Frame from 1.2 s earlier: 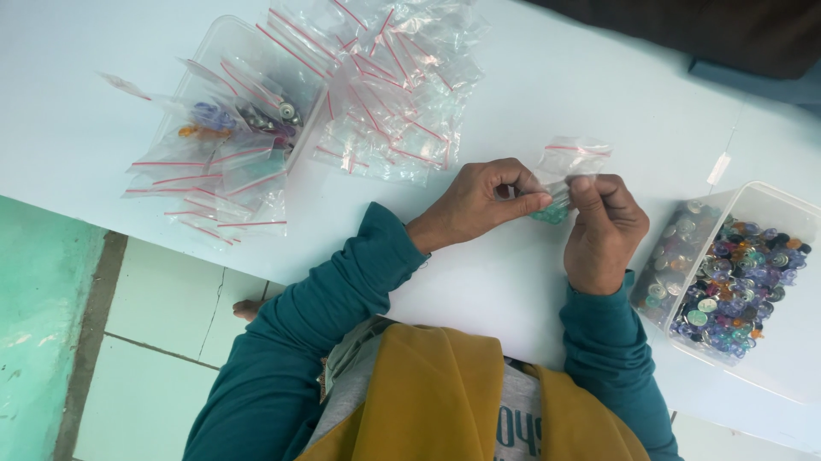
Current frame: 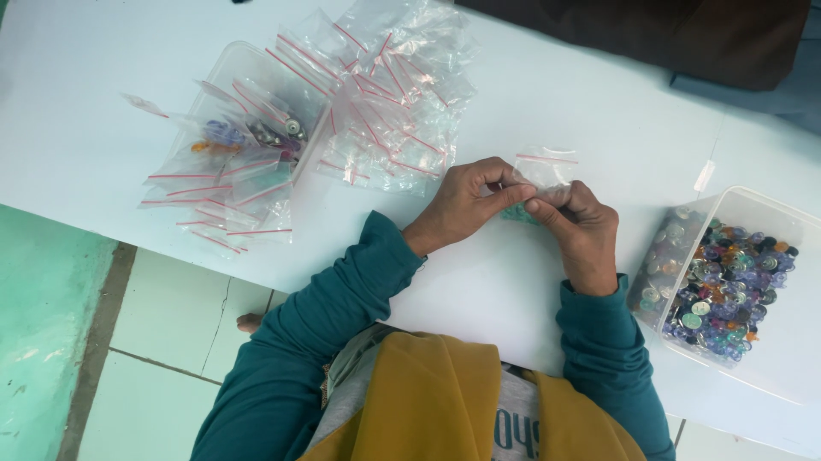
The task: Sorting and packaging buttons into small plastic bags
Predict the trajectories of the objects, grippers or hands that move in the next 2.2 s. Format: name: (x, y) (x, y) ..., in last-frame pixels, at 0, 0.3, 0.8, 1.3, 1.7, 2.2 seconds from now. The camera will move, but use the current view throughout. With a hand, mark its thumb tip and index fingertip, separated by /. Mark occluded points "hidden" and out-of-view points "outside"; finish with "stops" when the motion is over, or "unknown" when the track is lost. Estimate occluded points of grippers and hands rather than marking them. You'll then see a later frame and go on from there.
small zip bag with green buttons: (536, 183) (547, 192) (551, 197) (546, 194) (546, 192) (548, 202)
left hand: (531, 191)/(522, 194) (533, 200)/(524, 203) (538, 209)/(532, 212) (537, 196)/(532, 194) (529, 185)/(528, 181) (533, 197)/(529, 193)
right hand: (523, 201)/(530, 206) (539, 187)/(540, 195) (555, 190)/(560, 190) (558, 190)/(563, 200) (569, 190)/(568, 198) (573, 187)/(572, 195)

